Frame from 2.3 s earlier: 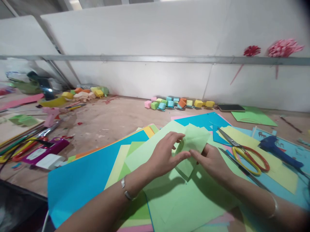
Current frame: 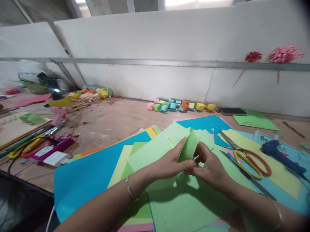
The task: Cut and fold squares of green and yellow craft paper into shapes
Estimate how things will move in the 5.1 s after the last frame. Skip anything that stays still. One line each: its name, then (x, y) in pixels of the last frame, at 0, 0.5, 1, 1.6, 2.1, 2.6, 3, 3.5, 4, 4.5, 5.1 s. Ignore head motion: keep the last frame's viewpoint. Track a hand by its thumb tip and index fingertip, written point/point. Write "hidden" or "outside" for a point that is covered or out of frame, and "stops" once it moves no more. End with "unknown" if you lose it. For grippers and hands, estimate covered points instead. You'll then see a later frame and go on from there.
light green paper square: (189, 147) (182, 144) (183, 144) (184, 143) (182, 144) (188, 140) (190, 141) (189, 146) (187, 149) (185, 152) (184, 154)
left hand: (199, 163)/(196, 140) (175, 143)/(176, 140) unknown
right hand: (186, 166)/(187, 144) (202, 148)/(193, 131) (197, 146)/(194, 136) (201, 148)/(190, 147) (196, 148)/(195, 149) (199, 141)/(200, 148) (200, 138)/(204, 125) (203, 137)/(203, 139) (201, 138)/(200, 142) (199, 144)/(197, 148) (198, 148)/(197, 151)

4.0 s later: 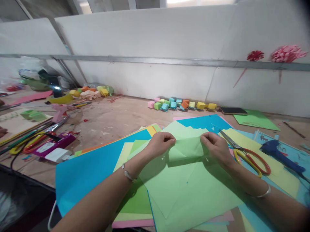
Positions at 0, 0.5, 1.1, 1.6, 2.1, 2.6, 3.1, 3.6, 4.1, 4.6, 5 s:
light green paper square: (187, 148) (185, 150) (184, 152) (184, 153) (187, 153) stops
left hand: (174, 141)/(175, 144) (173, 142)/(174, 146) (172, 148)/(171, 150) (169, 150)/(170, 152) (179, 150)/(181, 154) (186, 153)/(179, 153) (185, 169)/(180, 154) (169, 171)/(187, 158) (169, 172)/(187, 155) stops
right hand: (201, 137)/(201, 141) (199, 143)/(198, 147) (199, 146)/(197, 150) (198, 148)/(198, 153) (197, 148)/(197, 152) (197, 148)/(196, 148) (198, 148)/(199, 150) (198, 148)/(199, 150) (194, 175)/(182, 166) (212, 183)/(205, 183) (199, 178)/(182, 166)

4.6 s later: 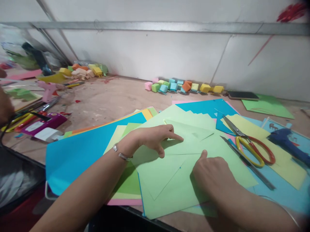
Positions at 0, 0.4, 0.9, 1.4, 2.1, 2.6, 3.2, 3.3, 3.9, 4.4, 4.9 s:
light green paper square: (185, 138) (184, 138) (183, 138) (182, 146) (183, 130) (188, 133) (182, 139) (184, 141) (182, 144) (181, 142) (182, 142)
left hand: (162, 157)/(183, 140) (162, 157)/(183, 140) (159, 136)/(171, 128) (166, 139)/(168, 137) (174, 119)/(176, 124) (176, 126)/(169, 129) (170, 152)/(171, 132) (169, 155)/(172, 133) (169, 159)/(170, 149) (168, 153)/(165, 157) (177, 153)/(166, 156)
right hand: (207, 169)/(199, 169) (193, 164)/(177, 151) (208, 171)/(195, 162) (200, 131)/(197, 123) (190, 139)/(189, 118) (204, 130)/(194, 117) (194, 152)/(194, 159) (190, 157)/(189, 161) (189, 154)/(192, 161) (184, 150)/(192, 155) (183, 149)/(192, 154)

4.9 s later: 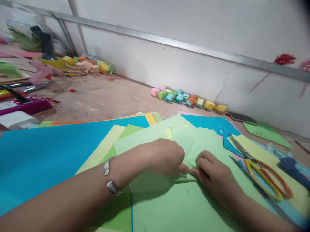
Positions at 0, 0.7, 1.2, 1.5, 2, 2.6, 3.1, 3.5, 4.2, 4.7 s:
light green paper square: (191, 156) (191, 157) (191, 157) (192, 157) (193, 158) (192, 156) (193, 156) (188, 165) (185, 168) (181, 172)
left hand: (185, 170)/(169, 172) (181, 184)/(169, 175) (180, 184)/(171, 176) (179, 184)/(171, 175) (180, 184)/(171, 175) (186, 176)/(170, 174) (176, 192)/(161, 172) (180, 182)/(180, 166) (169, 175)/(182, 161) (181, 139)/(183, 136)
right hand: (192, 166)/(201, 174) (191, 166)/(200, 174) (191, 166)/(198, 169) (189, 170)/(205, 170) (200, 178)/(192, 178) (219, 201)/(215, 207) (215, 207)/(214, 211) (199, 200)/(192, 195) (205, 161)/(193, 153) (203, 199)/(200, 205)

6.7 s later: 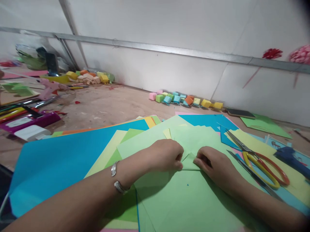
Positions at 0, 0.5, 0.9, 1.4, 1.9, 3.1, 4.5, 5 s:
left hand: (181, 167)/(175, 166) (186, 165)/(175, 165) (184, 166)/(175, 165) (178, 170)/(177, 165) (179, 170)/(180, 163) (185, 175)/(176, 163) (182, 179)/(174, 174) (180, 187)/(174, 174)
right hand: (197, 158)/(200, 162) (197, 159)/(199, 162) (197, 159)/(199, 163) (197, 159)/(200, 163) (189, 174)/(190, 173) (225, 194)/(216, 189) (201, 181)/(201, 189) (196, 165)/(203, 173)

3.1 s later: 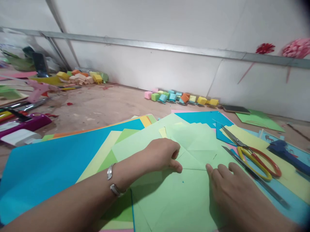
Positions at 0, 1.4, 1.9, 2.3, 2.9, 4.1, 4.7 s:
left hand: (181, 172)/(171, 161) (177, 176)/(169, 172) (176, 184)/(169, 172) (174, 184)/(168, 175) (184, 174)/(169, 174) (183, 179)/(168, 174) (187, 182)/(170, 174)
right hand: (220, 188)/(211, 185) (196, 177)/(196, 185) (191, 162)/(198, 169) (191, 162)/(197, 168) (191, 162)/(197, 169) (201, 194)/(193, 186) (213, 190)/(215, 196)

